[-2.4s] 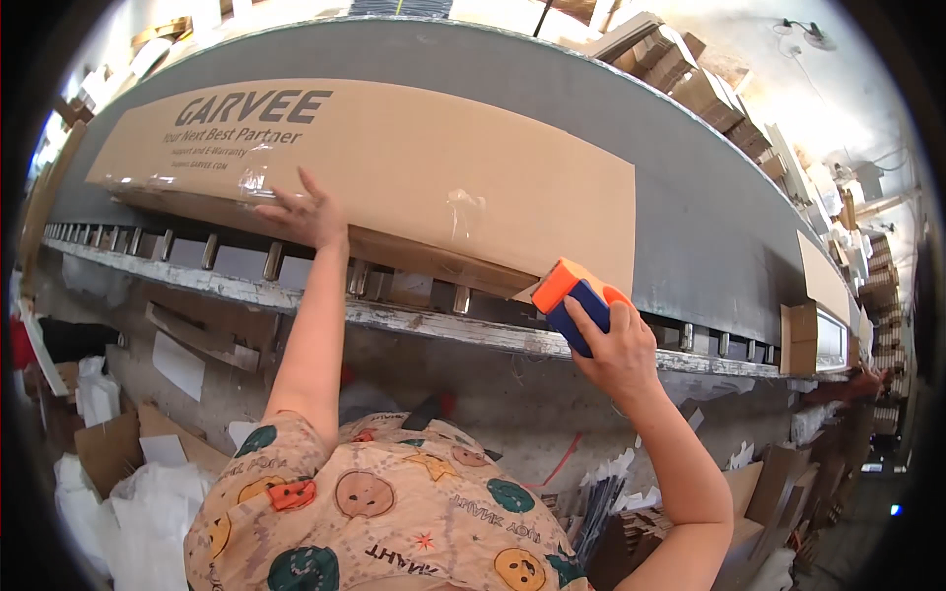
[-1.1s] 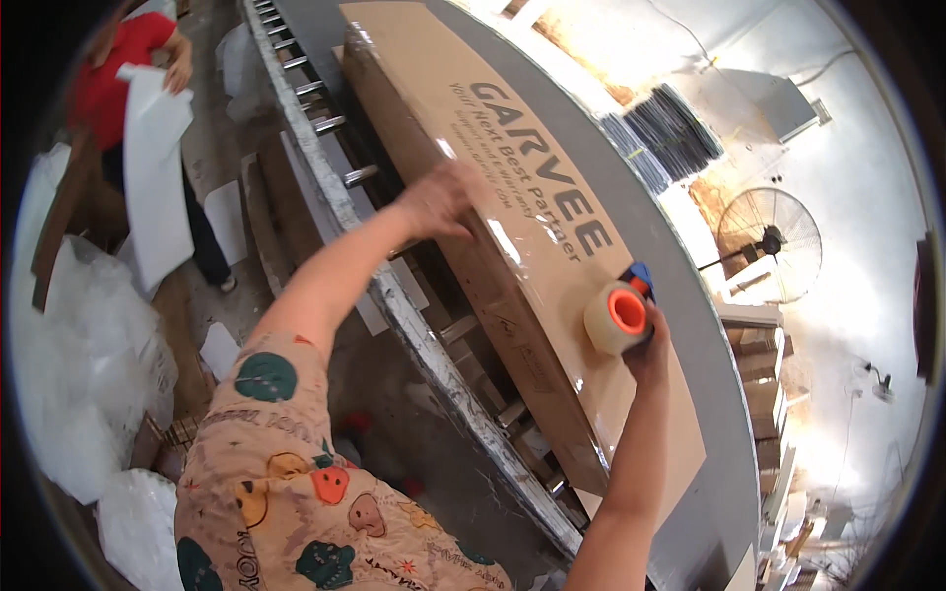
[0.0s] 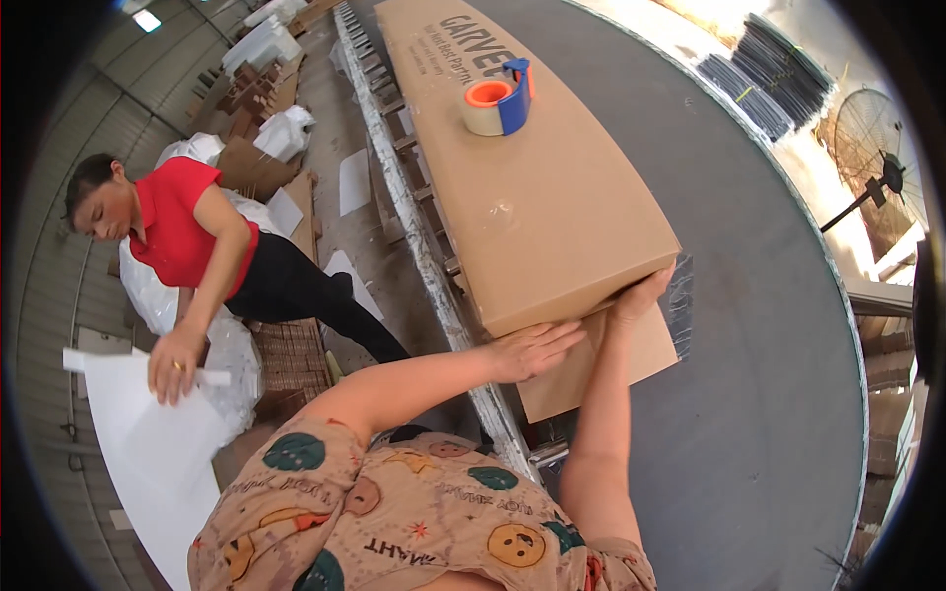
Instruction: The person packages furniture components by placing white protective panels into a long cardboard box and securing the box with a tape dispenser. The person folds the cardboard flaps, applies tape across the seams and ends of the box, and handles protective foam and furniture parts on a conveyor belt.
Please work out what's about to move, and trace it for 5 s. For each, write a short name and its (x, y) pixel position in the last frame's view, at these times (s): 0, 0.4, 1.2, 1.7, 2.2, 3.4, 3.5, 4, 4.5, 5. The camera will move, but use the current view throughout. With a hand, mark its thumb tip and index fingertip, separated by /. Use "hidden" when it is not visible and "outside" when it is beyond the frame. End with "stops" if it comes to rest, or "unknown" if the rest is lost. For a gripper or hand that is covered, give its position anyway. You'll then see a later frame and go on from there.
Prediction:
long GARVEE cardboard box: (510, 163) (539, 167) (524, 156) (507, 124) (487, 110) (467, 122) (469, 123) (454, 118) (466, 114) (432, 115)
orange and blue tape dispenser: (497, 102) (497, 102) (497, 102) (497, 102) (497, 102) (563, 202) (546, 216) (503, 313) (501, 297) (621, 207)
left hand: (541, 361)/(565, 335) (555, 378)/(580, 337) (562, 300)/(589, 282) (544, 281)/(545, 217) (516, 270)/(514, 206) (443, 254)/(443, 211) (440, 254)/(438, 209) (425, 249)/(413, 208) (447, 242)/(461, 187) (473, 220)/(476, 183)
right hand: (668, 263)/(661, 241) (595, 163)/(619, 114) (649, 347)/(622, 341) (623, 242)/(595, 242) (638, 198)/(625, 198) (506, 177)/(519, 185) (475, 174)/(491, 184) (439, 309)/(468, 274) (452, 276)/(481, 265) (616, 160)/(600, 168)

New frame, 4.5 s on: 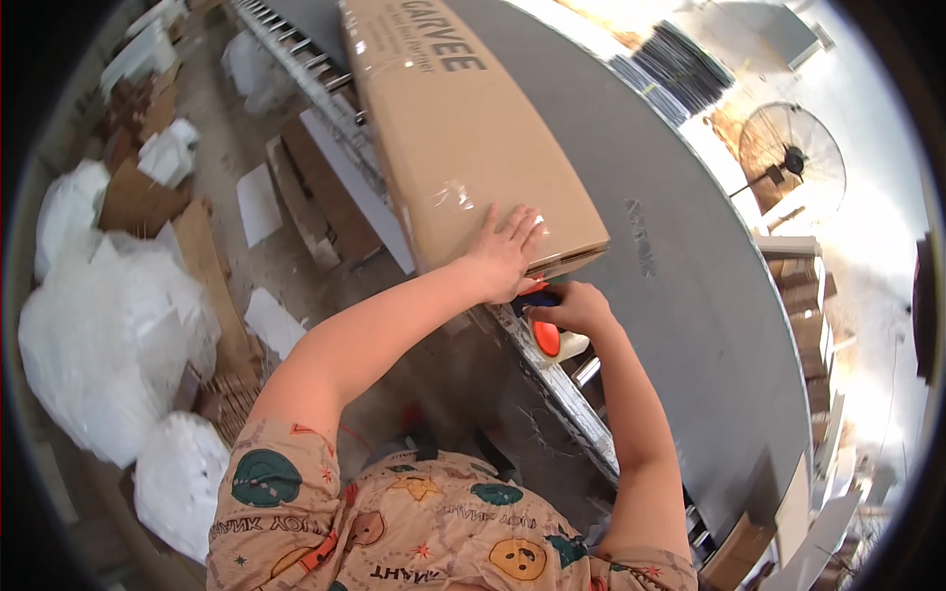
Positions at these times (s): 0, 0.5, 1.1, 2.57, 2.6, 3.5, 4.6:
long GARVEE cardboard box: (466, 126) (406, 141) (424, 167) (364, 130) (360, 132) (434, 95) (434, 95)
orange and blue tape dispenser: (547, 319) (628, 219) (586, 288) (597, 208) (587, 201) (293, 280) (271, 138)
left hand: (530, 281)/(538, 222) (559, 258)/(562, 220) (562, 239)/(571, 214) (536, 183)/(542, 178) (532, 181)/(540, 176) (458, 255)/(477, 248) (283, 113)/(282, 117)
right hand: (539, 314)/(548, 296) (647, 195)/(627, 197) (616, 281)/(598, 282) (608, 198)/(593, 199) (602, 183)/(588, 186) (309, 290)/(338, 277) (302, 138)/(318, 131)

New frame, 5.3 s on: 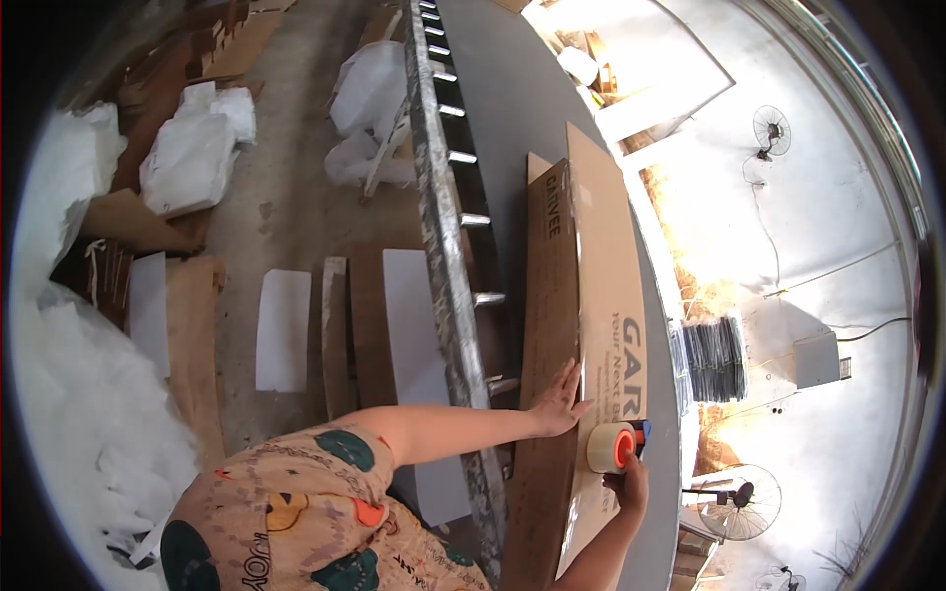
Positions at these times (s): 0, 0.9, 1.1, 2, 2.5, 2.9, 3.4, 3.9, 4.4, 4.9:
long GARVEE cardboard box: (588, 355) (548, 356) (541, 347) (549, 384) (547, 391) (530, 406) (514, 407) (518, 403) (533, 425) (552, 406)
orange and blue tape dispenser: (616, 445) (645, 257) (645, 257) (618, 402) (610, 406) stops
left hand: (586, 403)/(573, 367) (552, 152)/(542, 154) (538, 144)/(529, 147) (516, 249)/(509, 223) (542, 255)/(536, 262) (514, 272)/(505, 273) (410, 386)/(459, 390) (402, 382)/(447, 377) (389, 376)/(455, 375) (402, 349)/(456, 354)
right hand: (628, 445)/(615, 450) (571, 437)/(591, 435) (569, 437)/(582, 436) (626, 420)/(641, 410) (457, 352)/(524, 344) (427, 397)/(496, 376) (405, 448)/(462, 435) (297, 419)/(296, 415) (395, 437)/(382, 417) (600, 391)/(618, 381)

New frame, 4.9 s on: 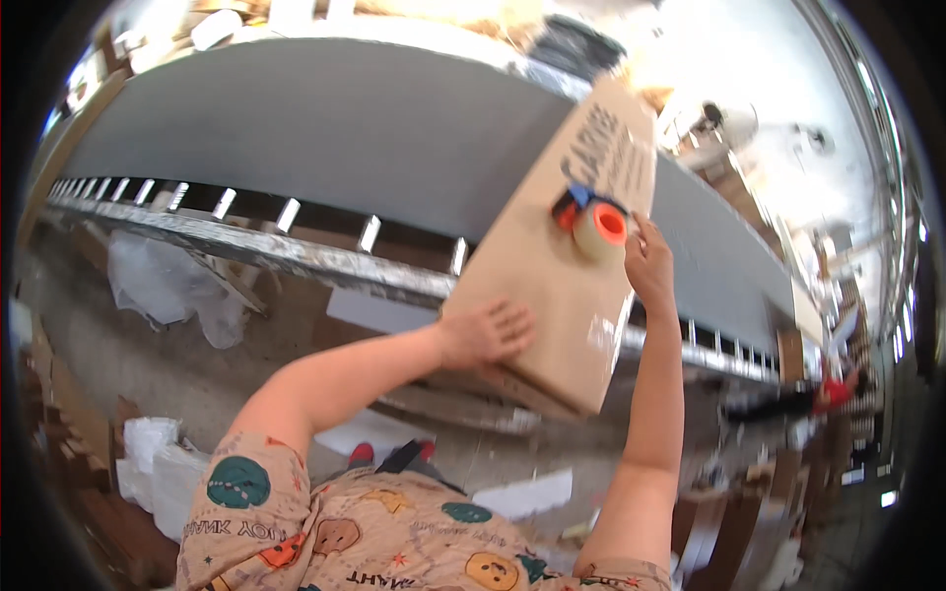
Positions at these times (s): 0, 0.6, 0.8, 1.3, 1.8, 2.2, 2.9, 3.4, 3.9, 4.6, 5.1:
long GARVEE cardboard box: (569, 244) (559, 231) (537, 228) (513, 220) (543, 246) (521, 236) (542, 284) (509, 253) (524, 272) (506, 283) (484, 285)
orange and blue tape dispenser: (593, 222) (634, 393) (567, 476) (500, 405) (449, 419) (599, 417) (555, 482) (357, 323) (340, 404) (519, 414) (319, 363)
left hand: (502, 378)/(530, 335) (486, 370)/(530, 337) (485, 376)/(527, 344) (468, 360)/(491, 331) (467, 364)/(534, 327) (422, 261)/(427, 246) (464, 312)/(490, 289) (442, 365)/(503, 342) (488, 421)/(531, 423) (544, 372)/(560, 370) (558, 405)/(571, 394)
right hand: (631, 244)/(630, 221) (632, 402)/(624, 397) (591, 479)/(585, 457) (476, 402)/(523, 390) (454, 406)/(472, 412) (627, 420)/(608, 406) (583, 493)/(569, 485) (364, 333)/(389, 338) (358, 410)/(373, 403) (555, 420)/(543, 408) (319, 376)/(356, 388)

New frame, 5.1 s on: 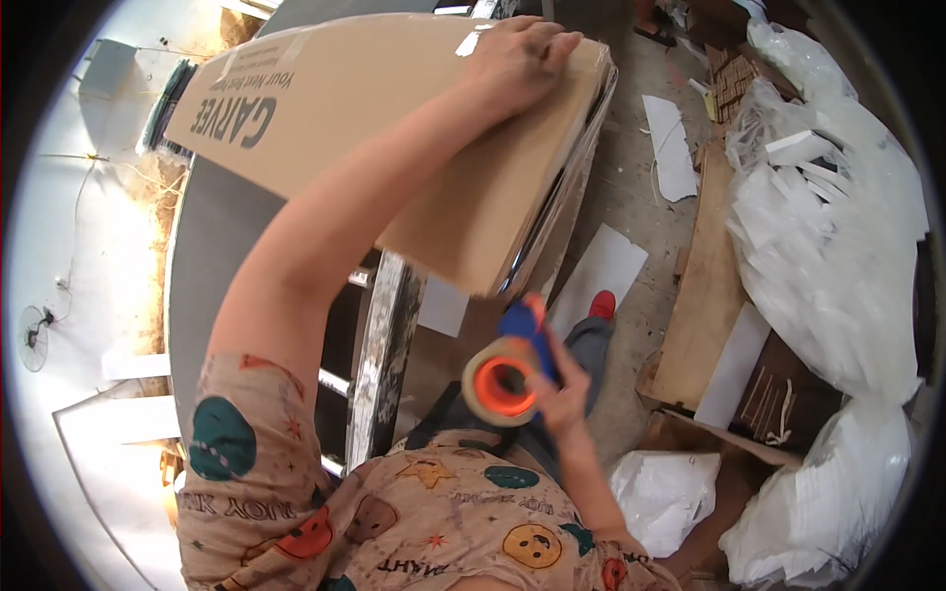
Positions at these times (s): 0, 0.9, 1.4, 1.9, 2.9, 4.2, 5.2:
long GARVEE cardboard box: (399, 133) (361, 125) (355, 159) outside stops
orange and blue tape dispenser: (510, 366) (617, 363) (698, 354) (679, 385) (649, 290) (651, 188) outside
long white protective panel: (522, 85) (522, 85) (522, 85) (522, 85) (522, 85) (610, 105) outside
left hand: (574, 47)/(559, 37) (614, 137)/(623, 113) (601, 100)/(559, 108) (637, 393)/(630, 373) (546, 301)/(526, 287) (552, 163)/(527, 184) outside
right hand: (526, 370)/(543, 320) (633, 349)/(628, 331) (723, 350)/(703, 331) (698, 392)/(675, 373) (646, 284)/(633, 287) (664, 187)/(655, 177) outside

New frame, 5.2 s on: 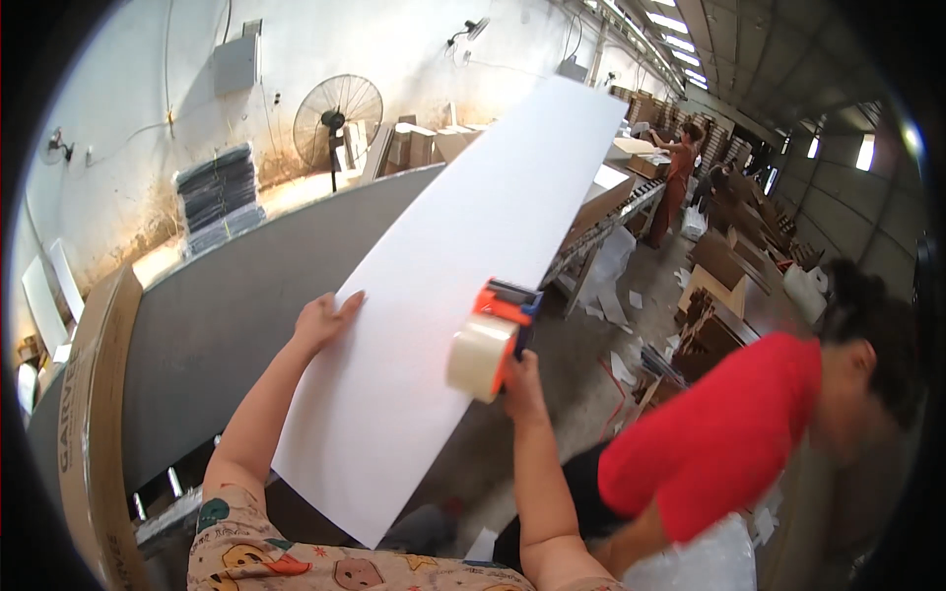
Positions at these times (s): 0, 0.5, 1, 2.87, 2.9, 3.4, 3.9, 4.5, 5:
orange and blue tape dispenser: (491, 341) (605, 233) (597, 200) (637, 274) (639, 275) (637, 241) (622, 208) (620, 202) (618, 185)
long white protective panel: (451, 295) (531, 257) (548, 223) (554, 232) stops
long GARVEE cardboard box: (603, 195) (603, 195) (603, 195) (572, 206) (569, 207) (576, 205) (561, 220) (599, 186) (571, 208)
left hand: (363, 299)/(338, 308) (489, 228)/(473, 235) (497, 203)/(481, 205) (578, 222)/(567, 200) (583, 221)/(575, 199) (598, 210)/(597, 203) (599, 208)/(598, 195) (598, 214)/(597, 200) (594, 214)/(588, 209)
right hand: (500, 341)/(487, 343) (601, 234)/(596, 233) (598, 204)/(591, 204) (641, 277)/(639, 281) (643, 278)/(641, 282) (643, 241)/(643, 246) (620, 202)/(616, 204) (618, 203)/(620, 206) (620, 190)/(620, 191)

